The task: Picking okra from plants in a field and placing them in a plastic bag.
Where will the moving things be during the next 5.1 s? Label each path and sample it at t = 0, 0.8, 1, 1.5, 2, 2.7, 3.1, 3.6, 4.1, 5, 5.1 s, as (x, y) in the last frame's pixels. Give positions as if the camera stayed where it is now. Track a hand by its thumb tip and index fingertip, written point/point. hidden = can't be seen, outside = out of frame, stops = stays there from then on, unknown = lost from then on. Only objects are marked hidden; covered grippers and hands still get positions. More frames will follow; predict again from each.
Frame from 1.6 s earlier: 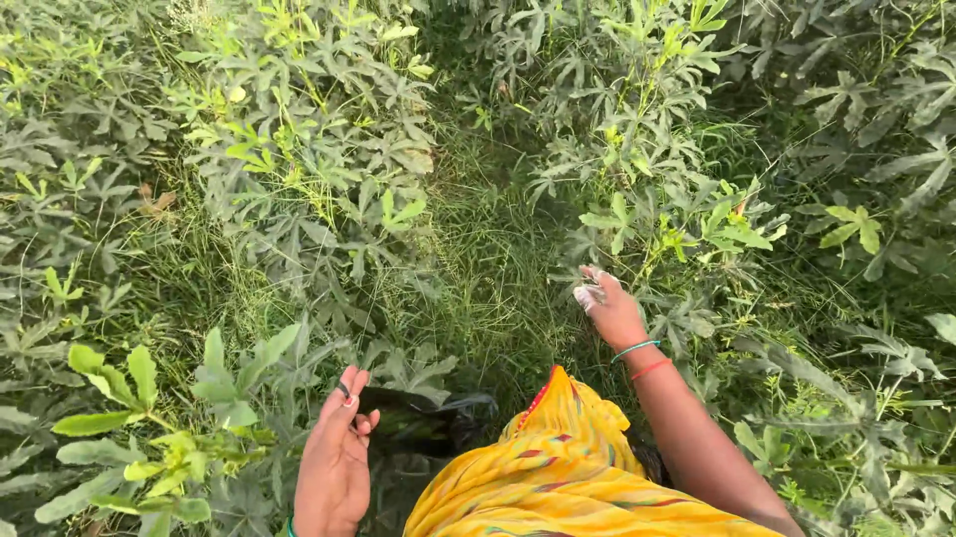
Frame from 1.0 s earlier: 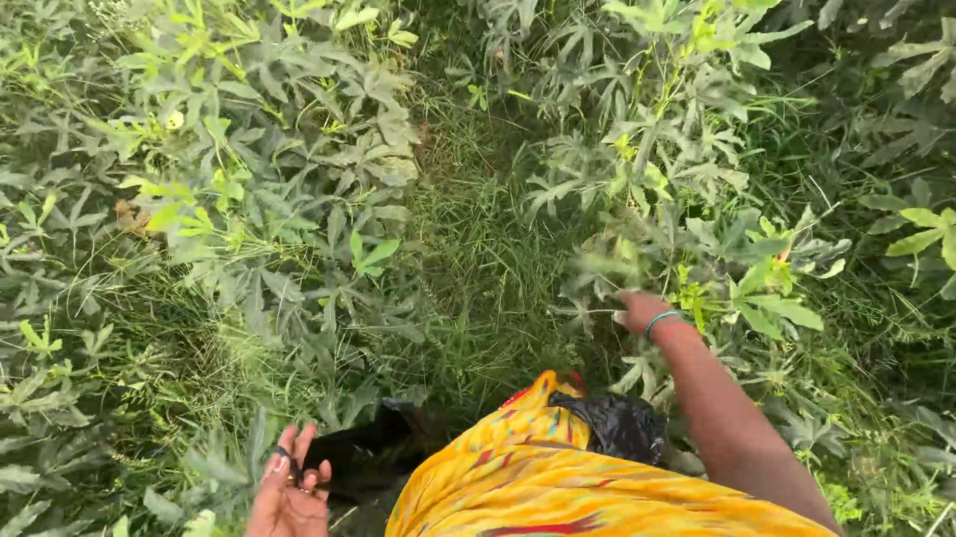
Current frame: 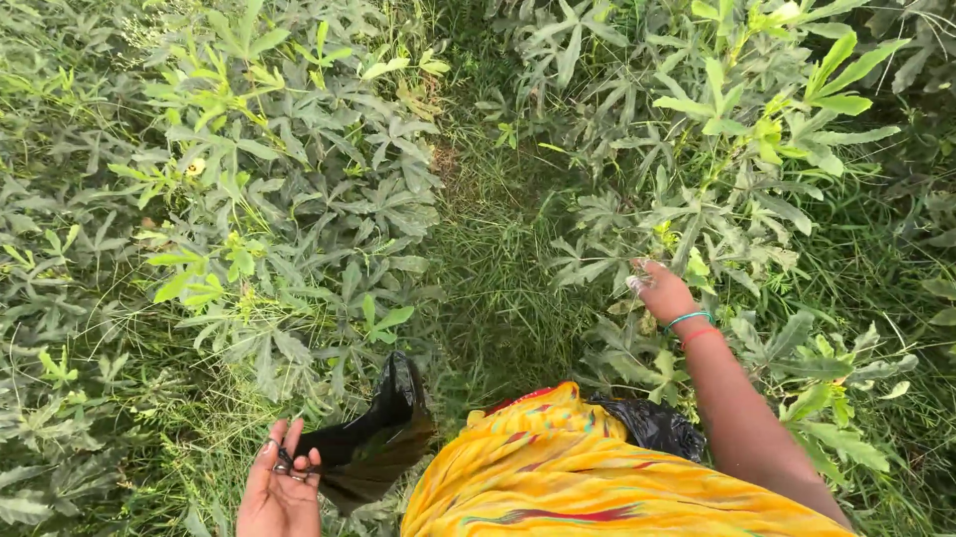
black plastic bag with handles: (373, 437) (315, 318) (335, 290) (453, 169) (501, 143) (465, 167) (462, 164) (455, 163) (468, 130) (405, 67) (394, 56)
left hand: (266, 446)/(280, 425) (236, 317)/(255, 301) (252, 278)/(268, 263) (397, 167)/(394, 166) (448, 150)/(429, 140) (437, 184)/(412, 180) (435, 182)/(409, 176) (439, 168)/(412, 170) (455, 133)/(425, 131) (397, 67)/(380, 54) (385, 58)/(368, 46)
right hand: (632, 280)/(637, 258) (610, 280)/(620, 270) (618, 262)/(624, 254) (640, 161)/(654, 137) (726, 113)/(760, 97) (568, 144)/(583, 128) (489, 162)/(481, 150) (516, 147)/(504, 135) (530, 124)/(522, 114) (458, 41)/(456, 30) (447, 37)/(445, 25)

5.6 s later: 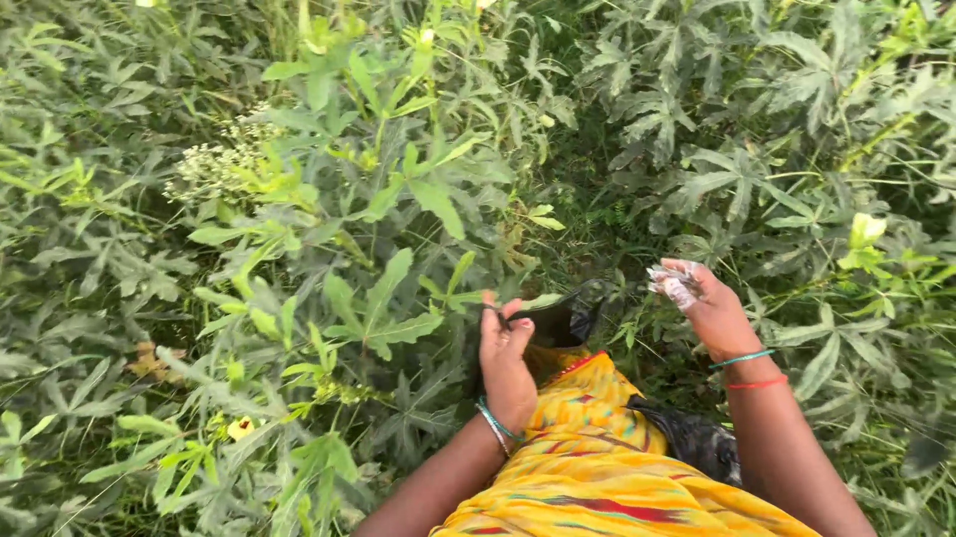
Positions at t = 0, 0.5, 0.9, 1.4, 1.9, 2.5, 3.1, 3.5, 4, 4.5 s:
black plastic bag with handles: (560, 321) (564, 283) (588, 218) (626, 196) (629, 203) (594, 155) (539, 112) (497, 56) (497, 59) (518, 29)
left hand: (525, 325)/(489, 292) (532, 277)/(496, 252) (564, 215)/(522, 196) (589, 202)/(549, 183) (602, 211)/(573, 192) (566, 138)/(536, 127) (509, 78)/(487, 79) (489, 52)/(471, 54) (470, 44)/(454, 48) (490, 12)/(469, 21)
right hand: (670, 288)/(664, 265) (740, 229)/(742, 209) (814, 201)/(824, 182) (867, 116)/(868, 88) (835, 133)/(837, 110) (826, 145)/(823, 108) (773, 104)/(782, 79) (685, 83)/(689, 60) (672, 72)/(682, 55) (681, 9)/outside

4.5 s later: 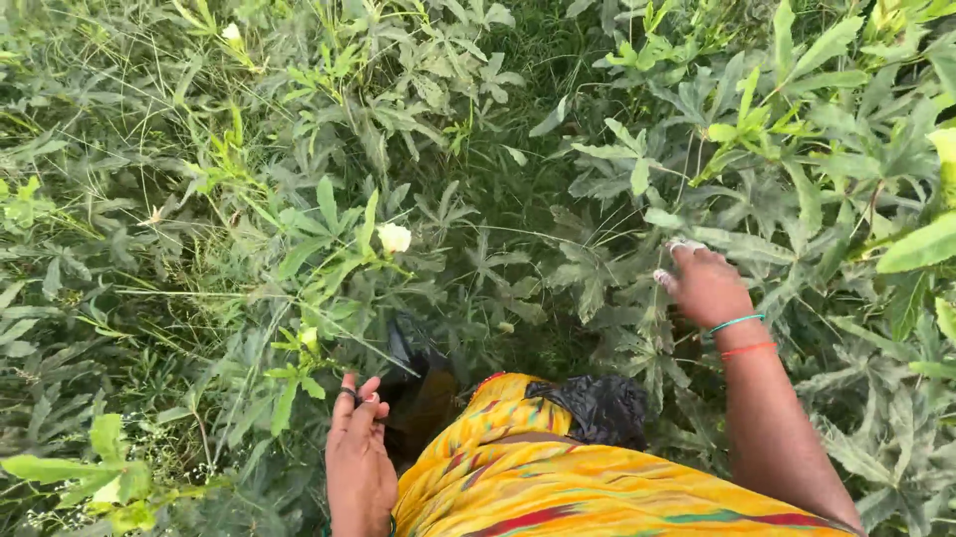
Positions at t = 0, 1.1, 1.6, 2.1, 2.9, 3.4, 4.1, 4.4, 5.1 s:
black plastic bag with handles: (418, 388) (511, 303) (479, 306) (439, 320) (451, 355) (456, 345) (483, 267) (484, 238) (496, 191)
left hand: (367, 397)/(351, 375) (486, 328)/(457, 310) (462, 335)/(441, 311) (440, 353)/(418, 322) (423, 388)/(413, 342) (415, 371)/(405, 326) (449, 286)/(429, 255) (459, 258)/(435, 234) (487, 221)/(460, 203)
right hand: (658, 281)/(670, 250) (689, 161)/(708, 150) unknown

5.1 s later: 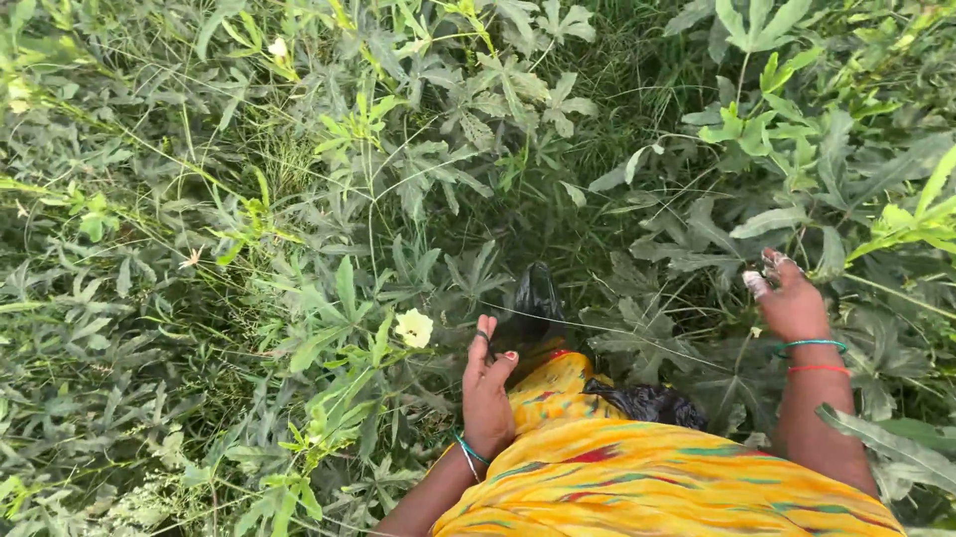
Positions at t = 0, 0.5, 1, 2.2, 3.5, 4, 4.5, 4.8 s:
black plastic bag with handles: (526, 313) (534, 301) (449, 257) (387, 171) outside outside outside outside
left hand: (508, 356)/(484, 317) (499, 307)/(478, 276) (410, 245)/(401, 228) (363, 169)/(366, 164) outside outside outside outside
right hand: (748, 275)/(769, 249) (745, 282)/(769, 252) (749, 222)/(774, 197) outside outside outside outside outside

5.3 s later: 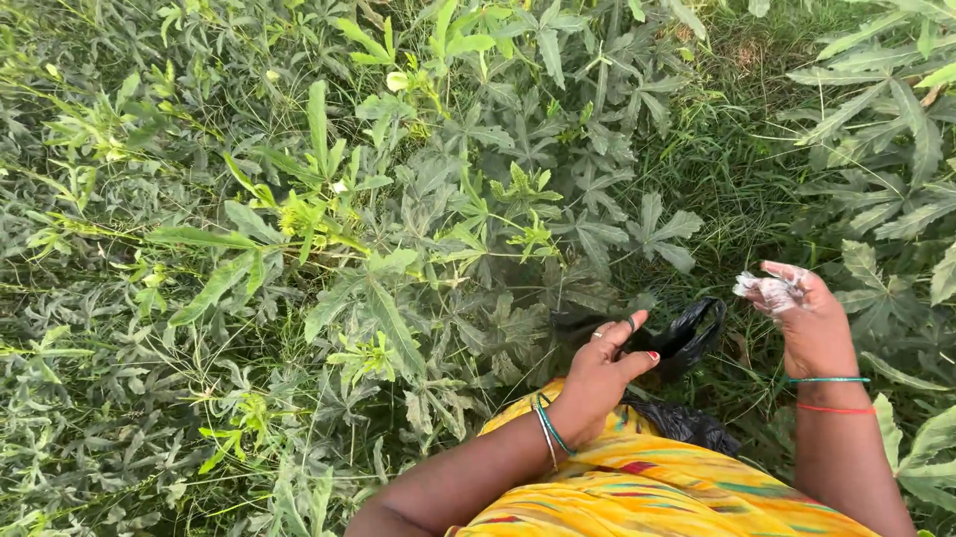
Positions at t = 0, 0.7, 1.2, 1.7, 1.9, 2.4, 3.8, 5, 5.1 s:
black plastic bag with handles: (672, 337) (565, 298) (442, 270) (412, 262) (408, 265) (440, 298) (523, 342) (543, 337) (540, 328)
left hand: (654, 359)/(647, 315) (507, 274)/(491, 246) (386, 262)/(379, 245) (353, 264)/(355, 244) (354, 263)/(359, 242) (388, 284)/(393, 263) (472, 334)/(468, 299) (512, 309)/(524, 254) (505, 300)/(517, 246)
right hand: (767, 287)/(768, 266) (804, 286)/(803, 263) (612, 204)/(602, 180) (517, 218)/(518, 211) (522, 221)/(523, 218) (557, 266)/(554, 269) (647, 282)/(647, 275) (590, 304)/(583, 282) (598, 288)/(589, 267)

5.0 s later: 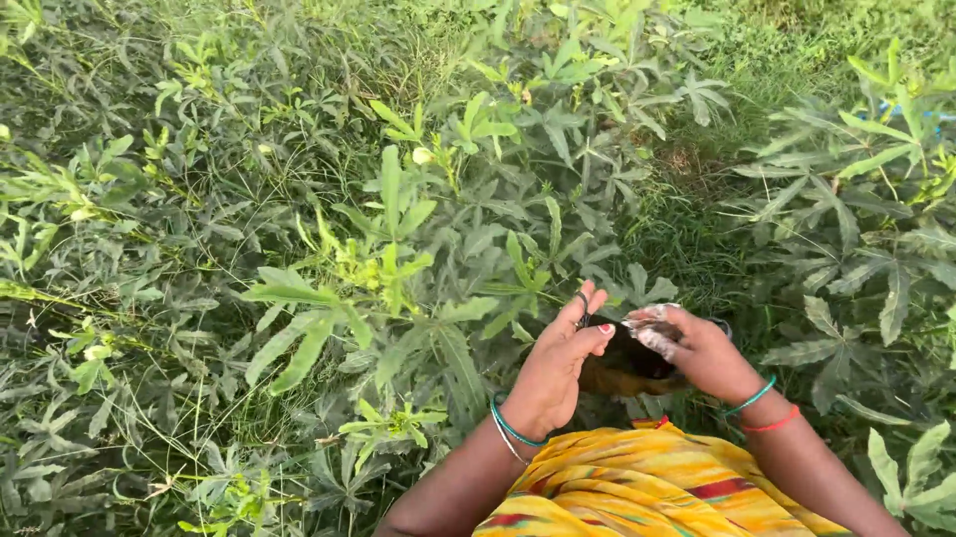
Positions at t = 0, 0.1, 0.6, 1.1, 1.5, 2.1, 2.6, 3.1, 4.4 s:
black plastic bag with handles: (627, 362) (622, 354) (546, 323) (505, 325) (494, 312) (555, 250) (704, 120) (750, 175) (734, 191)
left hand: (603, 332)/(592, 288) (594, 325)/(582, 281) (508, 293)/(505, 266) (479, 282)/(473, 257) (468, 270)/(466, 245) (519, 185)/(507, 173) (661, 74)/(642, 64) (710, 138)/(687, 124) (709, 154)/(678, 143)
right hand: (646, 339)/(633, 320) (652, 323)/(639, 305) (648, 259)/(640, 251) (633, 257)/(627, 250) (670, 248)/(666, 247) (906, 166)/(902, 164) (955, 218)/outside (813, 182)/(828, 163) (869, 191)/(881, 174)

